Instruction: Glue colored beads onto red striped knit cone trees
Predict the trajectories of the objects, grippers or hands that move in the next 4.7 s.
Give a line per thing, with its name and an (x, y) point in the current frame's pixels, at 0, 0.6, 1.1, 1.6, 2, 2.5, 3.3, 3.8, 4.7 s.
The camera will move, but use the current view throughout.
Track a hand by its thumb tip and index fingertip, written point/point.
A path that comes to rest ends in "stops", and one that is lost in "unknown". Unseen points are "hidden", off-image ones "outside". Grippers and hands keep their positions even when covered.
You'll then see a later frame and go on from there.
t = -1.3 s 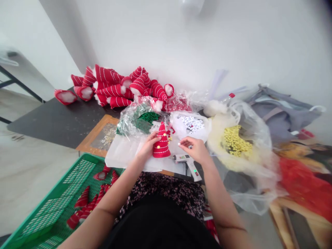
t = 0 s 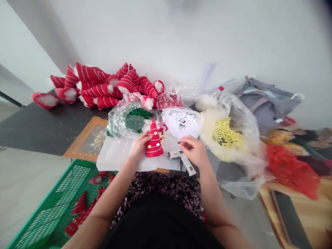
red striped knit cone tree: (154, 142) (153, 142) (153, 142) (153, 143) (153, 143) (153, 143) (152, 142) (152, 143) (146, 145)
left hand: (153, 137)/(152, 132) (151, 137)/(151, 132) (151, 137)/(150, 133) (152, 137)/(151, 132) (152, 138)/(151, 133) (152, 138)/(151, 133) (151, 137)/(150, 133) (152, 138)/(152, 133) (143, 140)/(143, 134)
right hand: (180, 145)/(177, 144) (164, 133)/(162, 133) (164, 132)/(160, 133) (156, 139)/(151, 136) (158, 137)/(150, 137) (158, 139)/(150, 142) (158, 148)/(152, 147) (150, 143)/(150, 143) (161, 125)/(158, 127)

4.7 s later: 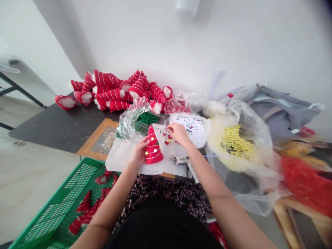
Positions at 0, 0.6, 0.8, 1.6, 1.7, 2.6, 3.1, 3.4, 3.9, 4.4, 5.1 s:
red striped knit cone tree: (112, 95) (112, 95) (112, 95) (112, 95) (112, 95) (112, 95) (112, 95) (112, 95) (110, 100) (91, 126) (171, 147)
white hot glue gun: (185, 161) (185, 161) (185, 161) (185, 161) (185, 161) (185, 161) (185, 161) (185, 161) (191, 162) (204, 161) (287, 181)
right hand: (168, 130)/(165, 131) (157, 125)/(153, 127) (162, 125)/(159, 125) (159, 131)/(155, 131) (161, 130)/(157, 130) (207, 166)/(207, 164) (197, 170)/(198, 170) (191, 170)/(193, 168) (190, 170)/(191, 168) (192, 169)/(196, 166) (204, 168)/(200, 168)

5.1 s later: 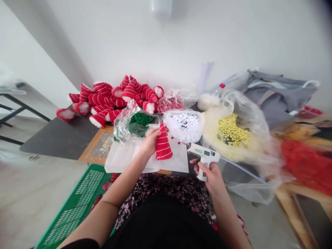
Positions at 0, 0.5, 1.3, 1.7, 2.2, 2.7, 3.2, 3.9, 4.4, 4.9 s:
white hot glue gun: (204, 156) (198, 152) (191, 152) (186, 157) (185, 158) (186, 154) (184, 154) (187, 150) (187, 154) (177, 156)
left hand: (162, 133)/(160, 130) (163, 130)/(164, 130) (162, 129)/(163, 130) (165, 132)/(165, 128) stops
right hand: (197, 161)/(195, 162) (192, 157)/(187, 156) (186, 158)/(183, 162) (185, 164)/(184, 171) (184, 165)/(186, 173) (185, 161)/(186, 164) (183, 161)/(186, 162) (186, 156)/(185, 167) (186, 162)/(187, 161) (179, 162)/(181, 162)

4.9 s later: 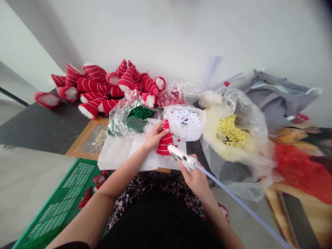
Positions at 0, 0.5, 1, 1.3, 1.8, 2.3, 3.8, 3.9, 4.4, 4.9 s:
red striped knit cone tree: (165, 140) (165, 140) (165, 141) (165, 141) (164, 141) (164, 141) (165, 144) (165, 144) (160, 133) (160, 134)
white hot glue gun: (183, 158) (188, 154) (185, 152) (189, 152) (191, 148) (193, 148) (189, 143) (189, 143) (186, 153) (185, 153)
left hand: (169, 130)/(168, 124) (168, 129)/(167, 125) (169, 130)/(169, 125) (167, 129)/(166, 124) (165, 129)/(167, 124) (165, 129)/(166, 124) (166, 136)/(171, 129) (166, 137)/(171, 129) (160, 126)/(164, 119) (160, 127)/(164, 120)
right hand: (181, 162)/(182, 161) (185, 160)/(187, 158) (182, 156)/(184, 156) (184, 158)/(188, 156) (186, 152)/(183, 160) (187, 153)/(187, 155) (182, 147)/(181, 148) (182, 147)/(182, 148) (183, 155)/(189, 162) (188, 127)/(185, 127)

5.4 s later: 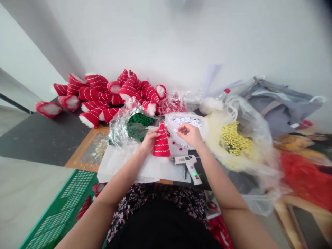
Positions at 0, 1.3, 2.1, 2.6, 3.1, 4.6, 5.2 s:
red striped knit cone tree: (161, 142) (162, 142) (161, 142) (162, 142) (162, 142) (147, 150) (146, 153)
small white bead: (175, 131) (164, 144) (164, 143) (164, 143) (164, 143) (149, 151) (148, 155)
left hand: (161, 135)/(166, 128) (161, 136)/(166, 128) (161, 135)/(165, 128) (161, 136)/(165, 128) (161, 135)/(165, 128) (146, 141)/(149, 132) (145, 145)/(147, 136)
right hand: (177, 132)/(176, 131) (174, 139)/(171, 138) (187, 133)/(184, 132) (180, 145)/(177, 147) (174, 143)/(171, 144) (159, 129)/(155, 129) (147, 134)/(146, 135)

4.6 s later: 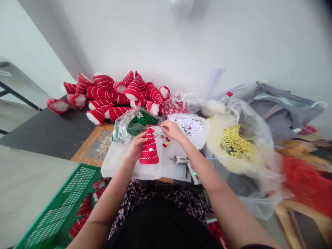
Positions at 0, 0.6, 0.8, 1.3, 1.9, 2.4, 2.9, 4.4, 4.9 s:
small white bead: (151, 149) (150, 153) (150, 152) (151, 152) (152, 154) (152, 153) (153, 153) (154, 152) (158, 152)
small green bead: hidden hidden (152, 129) (153, 145) (154, 146) (154, 146) (155, 145) (156, 145) hidden
right hand: (162, 128)/(158, 129) (149, 133)/(149, 134) (154, 130)/(152, 130) (153, 146)/(152, 146) (150, 139)/(147, 141) (168, 145)/(166, 145) (164, 140)/(161, 140) (159, 147)/(157, 148) (156, 154)/(154, 159)

